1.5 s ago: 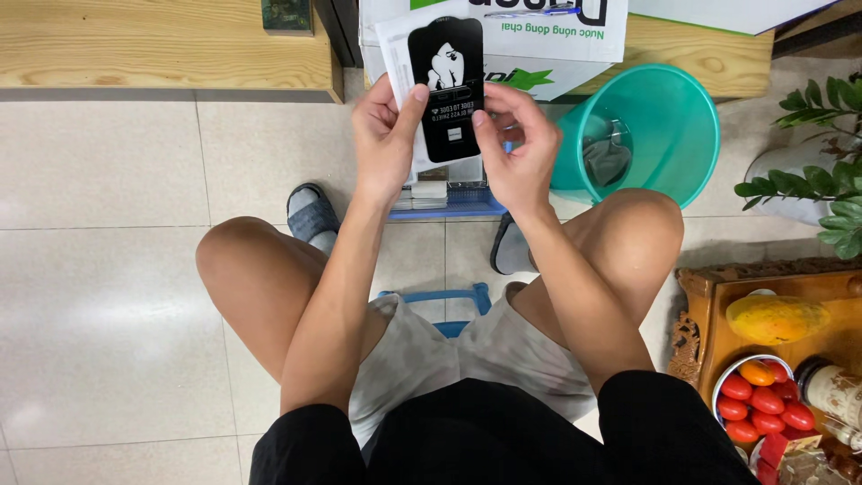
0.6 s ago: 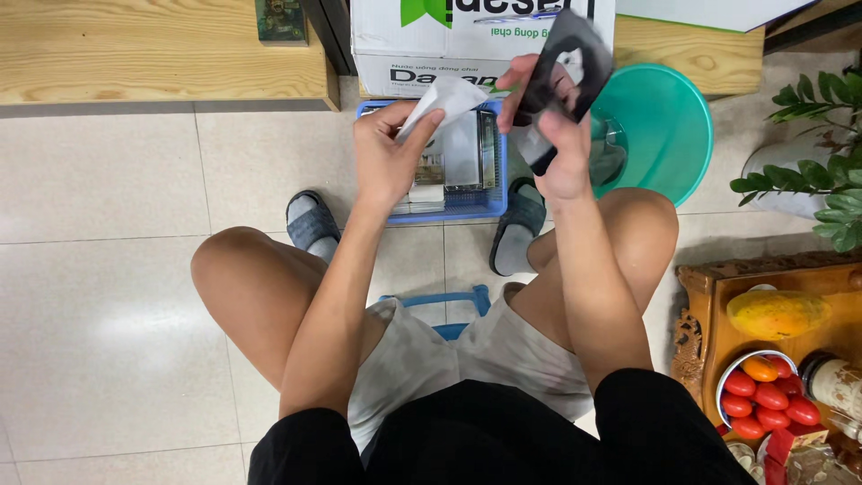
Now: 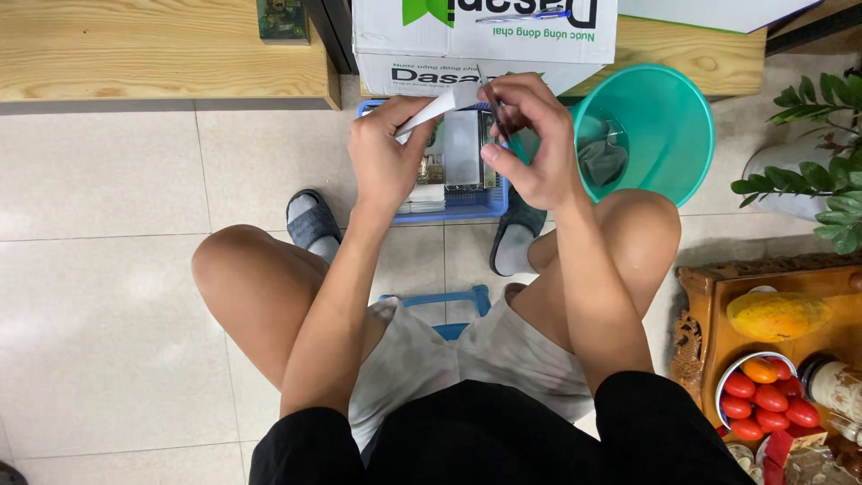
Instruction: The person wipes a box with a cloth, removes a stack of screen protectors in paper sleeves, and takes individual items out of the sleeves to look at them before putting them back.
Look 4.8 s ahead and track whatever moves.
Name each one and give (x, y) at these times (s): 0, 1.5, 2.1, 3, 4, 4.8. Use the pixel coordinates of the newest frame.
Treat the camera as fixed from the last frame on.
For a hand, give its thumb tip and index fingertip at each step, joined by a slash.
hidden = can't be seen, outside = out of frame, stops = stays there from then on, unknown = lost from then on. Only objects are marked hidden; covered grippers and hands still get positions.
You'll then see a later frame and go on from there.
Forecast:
black glass screen protector: (494, 110) (488, 120) (508, 95) (486, 115) (598, 78) (559, 87)
white paper sleeve: (438, 110) (438, 125) (447, 124) (436, 155) (439, 170) (448, 179)
left hand: (428, 116)/(438, 104) (441, 120)/(433, 121) (447, 132)/(426, 132) (459, 143)/(453, 127) (454, 126)/(457, 135) (466, 137)/(471, 144)
right hand: (484, 148)/(482, 101) (480, 155)/(471, 122) (497, 134)/(486, 98) (488, 155)/(474, 116) (638, 99)/(552, 33) (614, 76)/(525, 59)

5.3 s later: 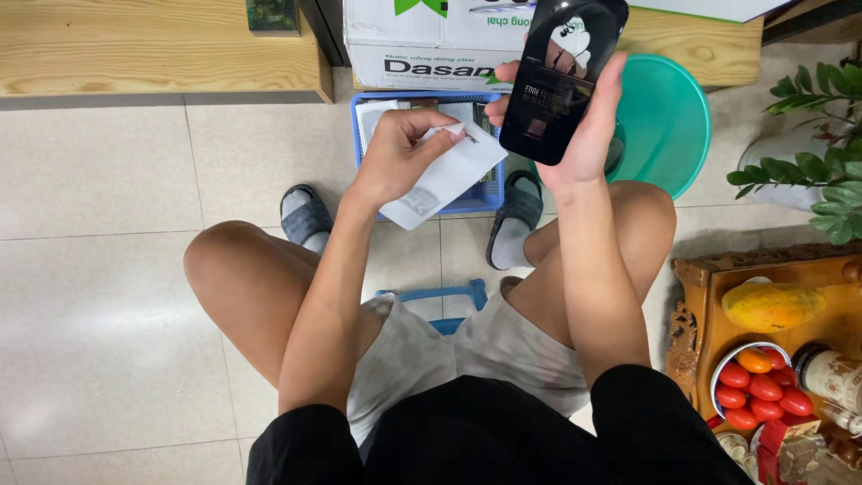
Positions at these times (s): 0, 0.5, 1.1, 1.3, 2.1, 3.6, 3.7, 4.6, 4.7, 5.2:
black glass screen protector: (563, 78) (545, 82) (512, 81) (514, 94) (439, 157) hidden hidden hidden hidden hidden
white paper sleeve: (444, 172) (447, 172) (466, 174) (464, 181) (435, 162) (419, 115) (407, 110) (463, 150) (466, 147) (460, 129)
left hand: (460, 132)/(467, 135) (466, 133)/(467, 143) (469, 133)/(464, 156) (472, 134)/(480, 150) (444, 104)/(447, 132) (420, 93)/(415, 83) (399, 83)/(386, 77) (408, 99)/(397, 85) (410, 100)/(401, 86) (413, 98)/(404, 82)
right hand: (619, 65)/(529, 50) (600, 66)/(520, 56) (584, 66)/(525, 27) (601, 58)/(561, 15) (459, 128)/(460, 113) (460, 112)/(471, 76) (441, 133)/(447, 98) (451, 179)/(477, 163) (453, 175)/(478, 160) (449, 164)/(459, 149)

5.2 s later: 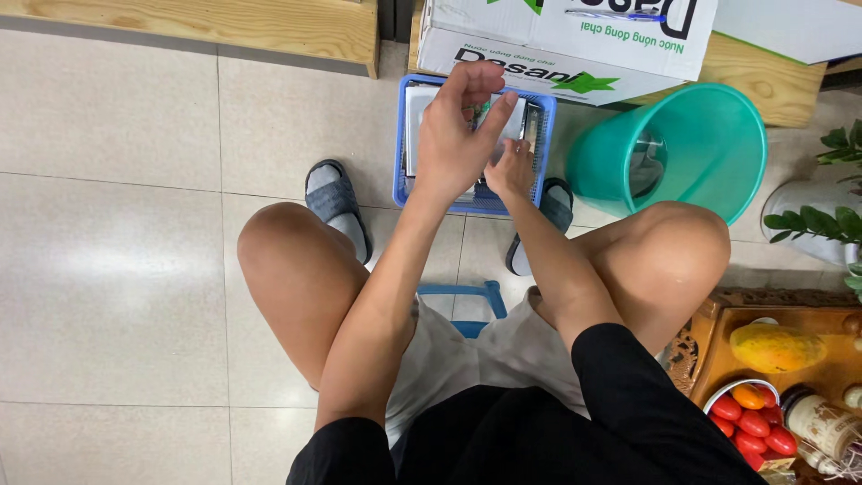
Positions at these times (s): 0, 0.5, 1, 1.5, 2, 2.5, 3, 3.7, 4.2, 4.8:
white paper sleeve: (509, 124) (516, 148) stops
white paper sleeve: (419, 124) (419, 124) (432, 95) (450, 54) (492, 106) (517, 92) (511, 110) (508, 117) stops
left hand: (511, 94)/(501, 74) (499, 91)/(491, 74) (488, 89)/(480, 70) (507, 98)/(403, 28) (532, 93)/(500, 49) (555, 137)/(516, 51) (514, 153)/(547, 77) (505, 159)/(555, 93) (496, 148)/(559, 92) (506, 159)/(542, 87)
right hand: (490, 158)/(502, 143) (453, 140)/(461, 142) (435, 131)/(453, 139) (487, 132)/(509, 132) (498, 193)/(519, 164) (562, 139)/(568, 135) (596, 128)/(586, 123) (598, 129)/(586, 131) (583, 143)/(573, 142) (636, 110)/(626, 120)

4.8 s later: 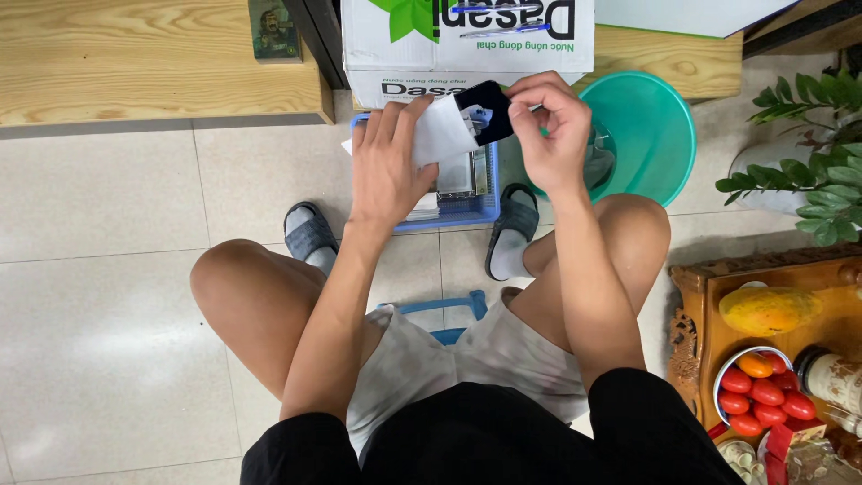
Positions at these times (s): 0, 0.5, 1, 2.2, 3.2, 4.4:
black glass screen protector: (482, 113) (498, 112) (556, 75) (445, 125) (450, 126) (428, 106)
white paper sleeve: (424, 135) (449, 156) (422, 137) (395, 109) (399, 107) (402, 128)
left hand: (423, 168)/(428, 101) (469, 194)/(458, 116) (430, 130)/(416, 123) (408, 107)/(417, 129) (414, 110)/(411, 138) (408, 107)/(416, 91)
right hand: (507, 105)/(503, 115) (477, 156)/(475, 120) (603, 79)/(531, 54) (475, 122)/(416, 134) (481, 126)/(420, 134) (452, 121)/(456, 88)

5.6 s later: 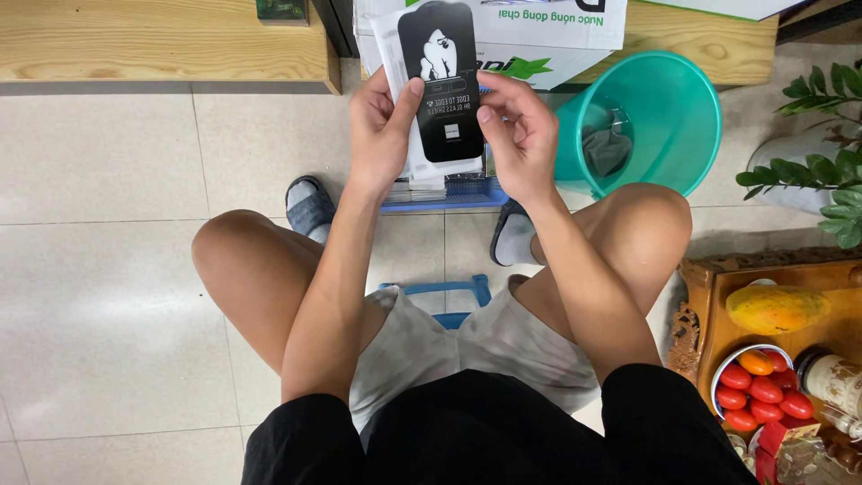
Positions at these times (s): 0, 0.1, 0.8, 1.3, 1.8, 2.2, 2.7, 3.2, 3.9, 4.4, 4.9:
black glass screen protector: (443, 82) (444, 83) (453, 84) (534, 66) (624, 69) (519, 99) (495, 103) (550, 81) (528, 94) (577, 75) (574, 66)
white paper sleeve: (401, 88) (401, 87) (407, 82) (442, 99) (448, 105) (442, 104) (444, 112) (457, 106) (447, 121) (447, 132) (463, 155)
left hand: (418, 80)/(428, 85) (418, 80)/(429, 82) (431, 85)/(436, 85) (434, 85)/(419, 122) (449, 106)/(453, 101) (439, 107)/(445, 97) (435, 119)/(449, 94) (455, 126)/(445, 103) (455, 106)/(453, 102) (446, 99)/(453, 104) (481, 138)/(467, 152)
right hand: (482, 107)/(480, 79) (481, 107)/(481, 78) (487, 107)/(488, 84) (504, 98)/(519, 48) (665, 90)/(572, 40) (518, 127)/(503, 126) (488, 124)/(483, 96) (540, 100)/(505, 87) (525, 110)/(490, 90) (622, 87)/(517, 57) (639, 64)/(530, 46)

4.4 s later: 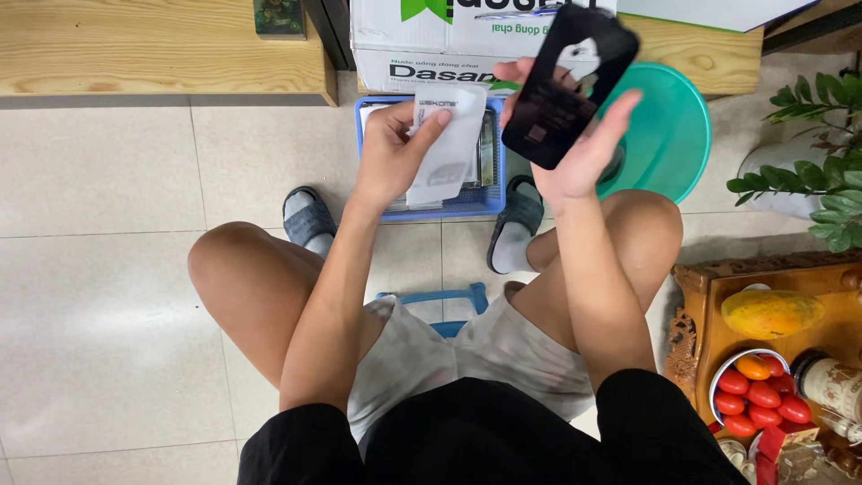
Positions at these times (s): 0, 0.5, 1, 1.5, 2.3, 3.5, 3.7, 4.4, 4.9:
black glass screen protector: (568, 86) (565, 78) (534, 90) (516, 93) (459, 124) hidden hidden hidden hidden
white paper sleeve: (443, 141) (459, 164) (458, 180) (470, 173) (446, 165) (433, 163) (432, 164) (419, 120) (467, 152)
left hand: (442, 110)/(449, 115) (476, 147)/(463, 161) (485, 159)/(440, 173) (479, 146)/(464, 174) (461, 120)/(452, 151) (462, 138)/(458, 129) (459, 135)/(455, 126) (388, 92)/(393, 70) (411, 101)/(404, 78)
right hand: (612, 98)/(510, 69) (628, 75)/(522, 58) (586, 70)/(491, 79) (563, 85)/(493, 67) (501, 117)/(483, 103) (475, 117)/(464, 122) (467, 129)/(454, 127) (418, 174)/(427, 124) (455, 180)/(479, 161)

